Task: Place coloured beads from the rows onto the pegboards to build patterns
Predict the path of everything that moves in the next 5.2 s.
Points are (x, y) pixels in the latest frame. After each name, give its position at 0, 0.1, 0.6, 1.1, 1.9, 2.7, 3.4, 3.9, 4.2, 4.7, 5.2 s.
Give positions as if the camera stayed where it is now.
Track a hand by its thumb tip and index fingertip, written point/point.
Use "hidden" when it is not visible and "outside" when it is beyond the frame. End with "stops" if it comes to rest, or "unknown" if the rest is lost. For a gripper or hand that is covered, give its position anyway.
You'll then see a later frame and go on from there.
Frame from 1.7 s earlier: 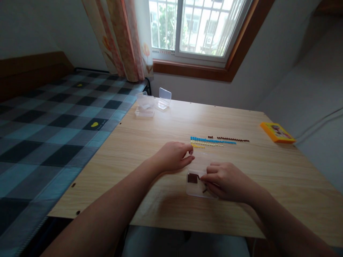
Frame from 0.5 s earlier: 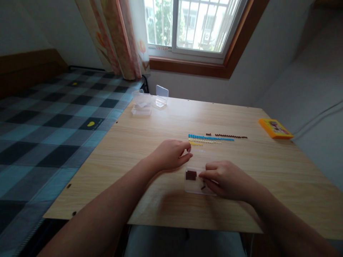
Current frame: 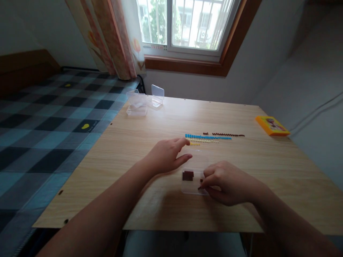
thin brown bead piece: (200, 188) (198, 187) (195, 184) (195, 181) (195, 175) (195, 174) (195, 174) (195, 174) hidden hidden hidden
small brown bead piece: (202, 181) (202, 181) hidden hidden hidden hidden (202, 180) (195, 178) stops
left hand: (190, 155)/(188, 146) (190, 156)/(189, 149) (190, 190)/(187, 180) (185, 193)/(189, 177) (186, 197)/(190, 178) stops
right hand: (210, 190)/(202, 195) (209, 189)/(201, 194) (206, 186)/(206, 191) (205, 183)/(202, 187) (204, 180)/(203, 183) (205, 179)/(203, 182) (211, 184)/(212, 190) (204, 182)/(205, 189) (203, 182)/(205, 187) (203, 181)/(205, 187) (204, 184)/(209, 192)

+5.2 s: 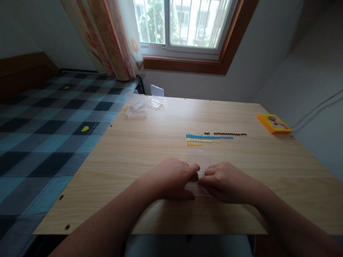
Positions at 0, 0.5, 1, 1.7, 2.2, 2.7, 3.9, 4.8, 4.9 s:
small brown bead piece: (245, 134) (245, 134) (245, 134) (245, 134) (245, 134) (247, 132) (202, 180) (198, 181) (198, 181)
right hand: (207, 185)/(212, 193) (205, 184)/(210, 191) (226, 161)/(220, 164) (253, 129)/(246, 125) (246, 126)/(249, 124) (244, 133)/(242, 132) (206, 182)/(208, 188) (205, 184)/(206, 189) (205, 184)/(205, 189)

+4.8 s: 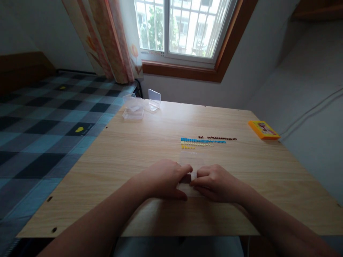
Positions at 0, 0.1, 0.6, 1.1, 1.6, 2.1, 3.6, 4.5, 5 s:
pair of brown beads: (200, 137) (200, 137) (200, 137) (200, 137) (200, 137) (199, 137) (201, 188) (198, 186) (194, 183)
left hand: (183, 200)/(186, 180) (183, 200)/(186, 180) (183, 200)/(188, 179) (190, 185)/(189, 172) (167, 140)/(167, 142) (167, 136)/(169, 135) (181, 150)/(182, 148) (185, 170)/(179, 174) (185, 169)/(181, 174)
right hand: (197, 186)/(198, 192) (197, 186)/(197, 191) (202, 183)/(197, 187) (219, 140)/(215, 138) (202, 134)/(201, 134) (199, 136)/(198, 137) (203, 186)/(201, 189) (204, 187)/(203, 192) (200, 185)/(199, 190)

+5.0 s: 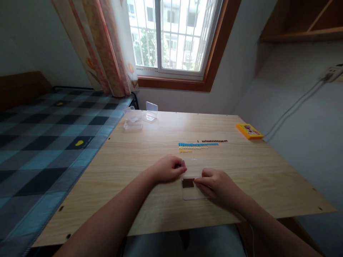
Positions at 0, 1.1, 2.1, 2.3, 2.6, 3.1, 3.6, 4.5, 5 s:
left hand: (185, 171)/(181, 175) (185, 171)/(180, 176) (184, 171)/(181, 175) (184, 170)/(181, 175) (185, 170)/(181, 175) (184, 169)/(179, 173) (169, 140)/(173, 151) (159, 135)/(163, 144) (160, 136)/(164, 145)
right hand: (199, 184)/(199, 189) (200, 182)/(200, 188) (201, 184)/(196, 186) (201, 183)/(197, 185) (201, 183)/(198, 187) (204, 183)/(200, 186) (207, 130)/(205, 131) (205, 141)/(203, 141) (204, 142)/(202, 141)

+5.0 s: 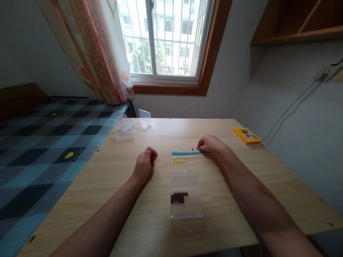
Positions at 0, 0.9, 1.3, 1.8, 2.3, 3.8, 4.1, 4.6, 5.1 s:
small bunch of brown beads: (198, 149) (209, 141) (189, 207) (188, 202) (187, 200) (185, 199) (185, 196) (186, 198) (192, 200)
left hand: (151, 147)/(155, 156) (170, 166)/(170, 167) (177, 182)/(174, 183) (177, 184)/(170, 189) stops
right hand: (200, 150)/(198, 149) (210, 142)/(209, 145) (194, 206)/(189, 214) (194, 202)/(191, 207) (195, 200)/(194, 208) (190, 200)/(193, 206) (193, 197)/(189, 201) (193, 201)/(192, 208) (200, 198)/(196, 204)

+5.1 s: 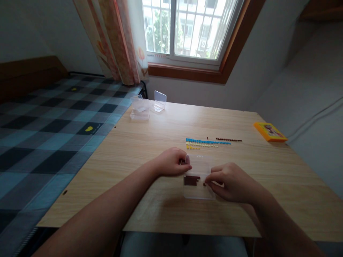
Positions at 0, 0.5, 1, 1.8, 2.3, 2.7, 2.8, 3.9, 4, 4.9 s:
small bunch of brown beads: (204, 184) (201, 182) (202, 185) (200, 180) stops
right hand: (212, 184)/(207, 188) (208, 185)/(207, 192) (209, 185)/(205, 191) (205, 182)/(205, 187) (205, 183)/(204, 188) (206, 183)/(205, 188) (207, 183)/(206, 189) (206, 185)/(210, 193) (206, 185)/(211, 193) (210, 182)/(209, 188)

